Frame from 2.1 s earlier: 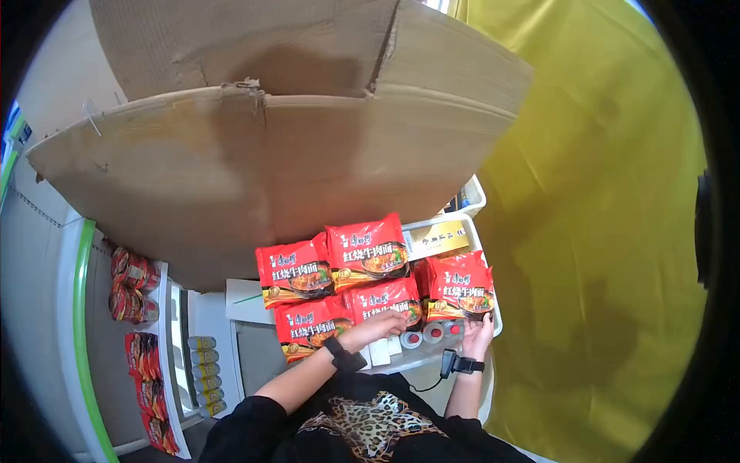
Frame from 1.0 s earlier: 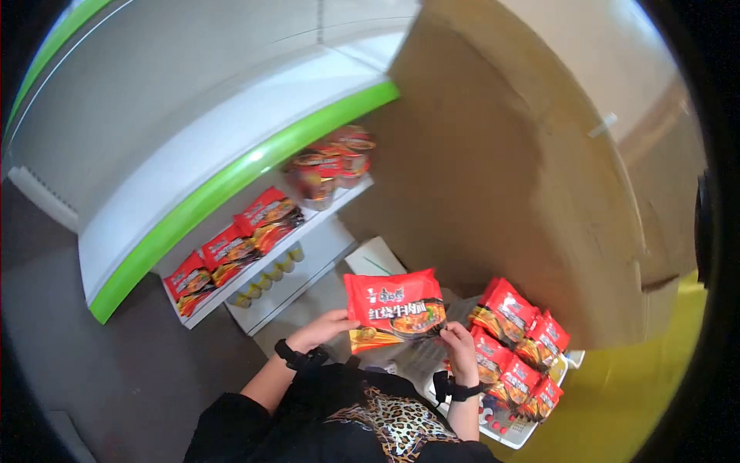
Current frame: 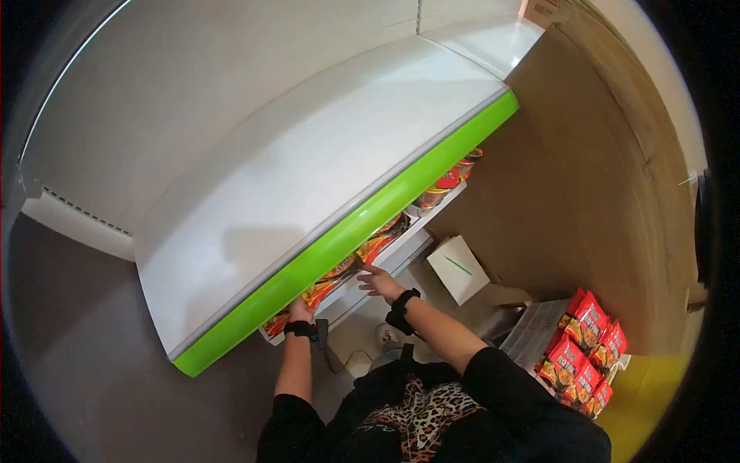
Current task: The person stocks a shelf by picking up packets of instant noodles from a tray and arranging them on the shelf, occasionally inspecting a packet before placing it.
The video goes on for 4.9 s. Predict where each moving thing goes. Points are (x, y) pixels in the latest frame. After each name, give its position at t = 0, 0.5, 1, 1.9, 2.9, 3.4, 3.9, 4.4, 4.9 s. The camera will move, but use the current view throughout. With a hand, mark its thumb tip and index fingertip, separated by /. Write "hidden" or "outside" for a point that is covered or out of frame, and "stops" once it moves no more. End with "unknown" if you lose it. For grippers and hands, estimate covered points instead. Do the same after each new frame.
red instant noodle packet: (330, 281) (331, 273) (334, 266) stops
red instant noodle packet: (598, 399) (598, 399) (598, 399) (598, 399) (572, 361) (541, 336) (411, 304) (291, 318) (284, 316)
left hand: (299, 287)/(303, 284) (305, 294)/(304, 292) (360, 318)/(358, 316) (577, 342)/(575, 338) (582, 367)/(577, 366) (548, 350)/(548, 340) (377, 325)/(380, 312) (270, 342)/(266, 333) (260, 321)/(261, 314)
right hand: (365, 276)/(362, 267) (426, 312)/(418, 313) (522, 339)/(515, 334) (610, 388)/(610, 381) (599, 389)/(600, 377) (576, 367)/(572, 354) (463, 323)/(460, 326) (323, 308)/(324, 312) (313, 315)/(310, 308)

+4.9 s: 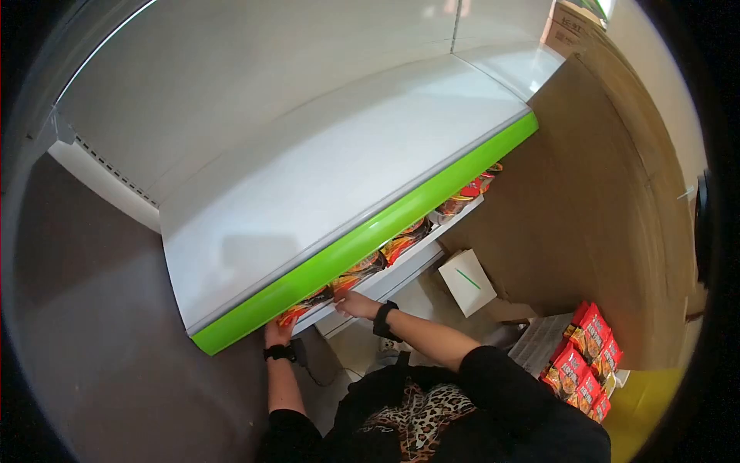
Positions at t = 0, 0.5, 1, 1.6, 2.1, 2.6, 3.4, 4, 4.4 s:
red instant noodle packet: (303, 308) (305, 301) (297, 293) (293, 292) (293, 287) (294, 289) (303, 293) stops
left hand: (278, 311)/(279, 305) (288, 315)/(285, 310) (285, 317)/(294, 320) (288, 302)/(296, 300) (289, 302)/(296, 300) (280, 307)/(290, 306) (329, 322)/(335, 325) (555, 388)/(552, 387) (584, 419)/(580, 416)
right hand: (335, 307)/(332, 301) (427, 314)/(419, 316) (487, 331)/(478, 329) (528, 362)/(523, 358) (523, 359)/(517, 355) (510, 360)/(503, 357) (519, 365)/(514, 361) (581, 427)/(581, 422) (585, 438)/(585, 435)

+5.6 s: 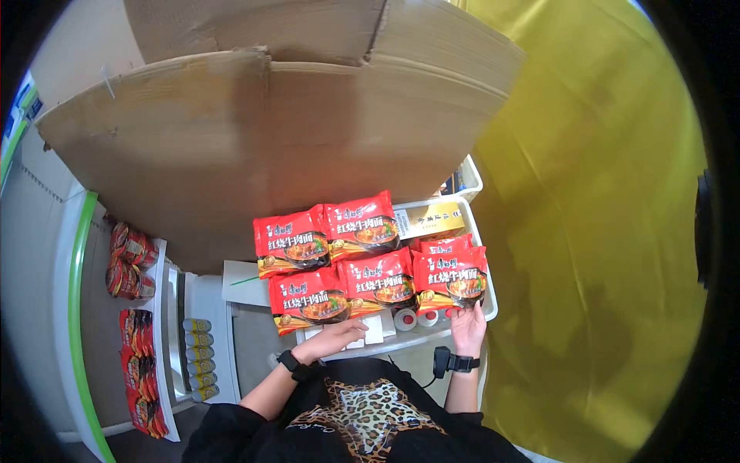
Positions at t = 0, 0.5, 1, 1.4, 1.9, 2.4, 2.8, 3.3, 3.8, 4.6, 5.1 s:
red instant noodle packet: (450, 279) (322, 298) (202, 328) (142, 347) (120, 335) stops
red instant noodle packet: (309, 300) (309, 300) (309, 300) (309, 300) (309, 300) (309, 300) (309, 300) (309, 300) (309, 300) (301, 322) (224, 347)
left hand: (362, 334)/(365, 330) (306, 331)/(315, 319) (187, 350)/(195, 341) (139, 368)/(145, 362) (118, 351)/(124, 348) (123, 344)/(130, 344) (126, 351)/(131, 349) (129, 348)/(133, 349) (205, 318)/(190, 308) (277, 328)/(284, 325) (208, 354)/(217, 347)
right hand: (479, 301)/(474, 293) (376, 303)/(366, 291) (247, 329)/(244, 330) (165, 335)/(166, 336) (147, 350)/(148, 353) (169, 342)/(168, 342) (177, 338)/(176, 338) (217, 327)/(213, 326) (311, 300)/(304, 295) (339, 329)/(337, 329) (273, 345)/(274, 346)

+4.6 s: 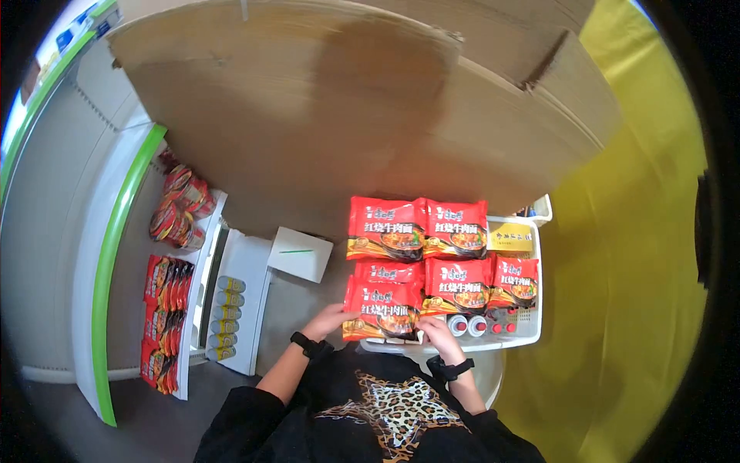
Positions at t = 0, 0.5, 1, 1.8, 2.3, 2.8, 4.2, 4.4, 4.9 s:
red instant noodle packet: (384, 310) (307, 320) (200, 324) (172, 328) (170, 328) (149, 321) (153, 328) stops
red instant noodle packet: (459, 285) (459, 285) (459, 285) (459, 285) (459, 285) (459, 285) (457, 288) (449, 306) (414, 315)
left hand: (357, 312)/(361, 310) (273, 328)/(283, 321) (182, 342)/(188, 336) (154, 341)/(159, 338) (155, 341)/(155, 340) (160, 335)/(143, 334) (435, 308)/(432, 294) (424, 312)/(424, 305) (382, 325)/(386, 313)
right hand: (418, 323)/(415, 323) (348, 328)/(348, 329) (211, 317)/(212, 318) (171, 332)/(173, 325) (187, 334)/(189, 332) (250, 308)/(247, 306) (484, 316)/(481, 311) (476, 327)/(472, 319) (447, 338)/(440, 320)

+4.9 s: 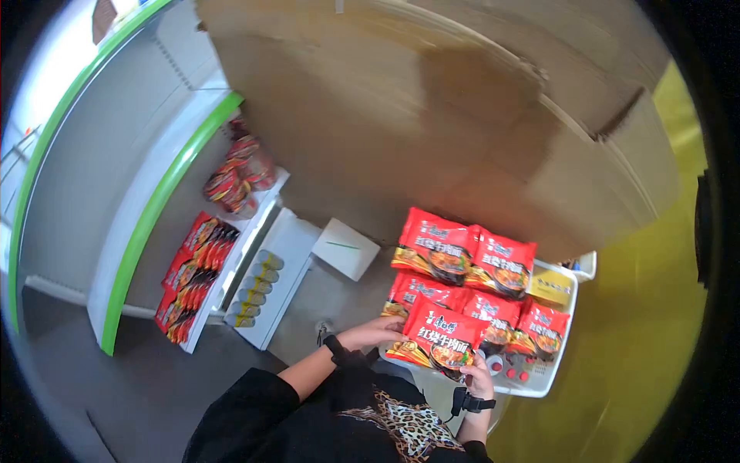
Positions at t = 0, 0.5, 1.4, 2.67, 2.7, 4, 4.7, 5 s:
red instant noodle packet: (438, 337) (324, 311) (157, 321) (172, 322) (169, 321) hidden hidden hidden
left hand: (406, 338)/(413, 328) (300, 316)/(310, 305) (163, 342)/(164, 334) (164, 335)/(165, 333) (163, 334)/(163, 333) (163, 308)/(170, 301) (165, 283)/(171, 281) (161, 293)/(165, 292)
right hand: (462, 368)/(462, 348) (376, 341)/(371, 317) (180, 317)/(178, 315) (176, 311)/(179, 312) (177, 311)/(179, 312) (288, 288)/(285, 288) (298, 295)/(295, 295) (294, 293)/(292, 293)

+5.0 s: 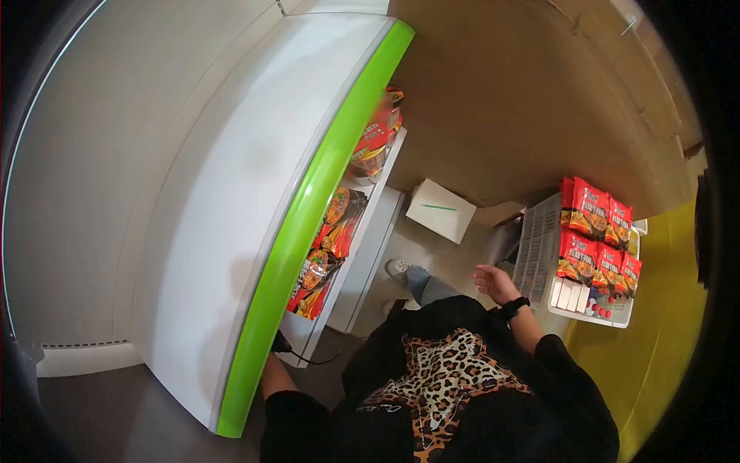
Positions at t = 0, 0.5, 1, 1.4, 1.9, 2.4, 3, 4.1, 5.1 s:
red instant noodle packet: (339, 216) (339, 216) (339, 216) (339, 216) (339, 216) (339, 216) (339, 216) (339, 216) (317, 191)
red instant noodle packet: (312, 280) (308, 280) (307, 279) (307, 279) (306, 280) (308, 282) (296, 267) hidden hidden
row of red noodle packets: (320, 292) (328, 289) (326, 286) (325, 286) (324, 287) (329, 279) hidden hidden hidden
row of red noodle packets: (350, 228) (350, 228) (350, 228) (350, 228) (350, 228) (350, 228) (350, 228) (350, 228) (326, 197)
left hand: (260, 307)/(268, 305) (326, 304)/(337, 304) (308, 305)/(311, 300) (309, 306)/(306, 300) (319, 308)/(307, 303) (303, 287)/(329, 279) (275, 264)/(286, 254) (345, 264)/(348, 267) (299, 204)/(305, 204)

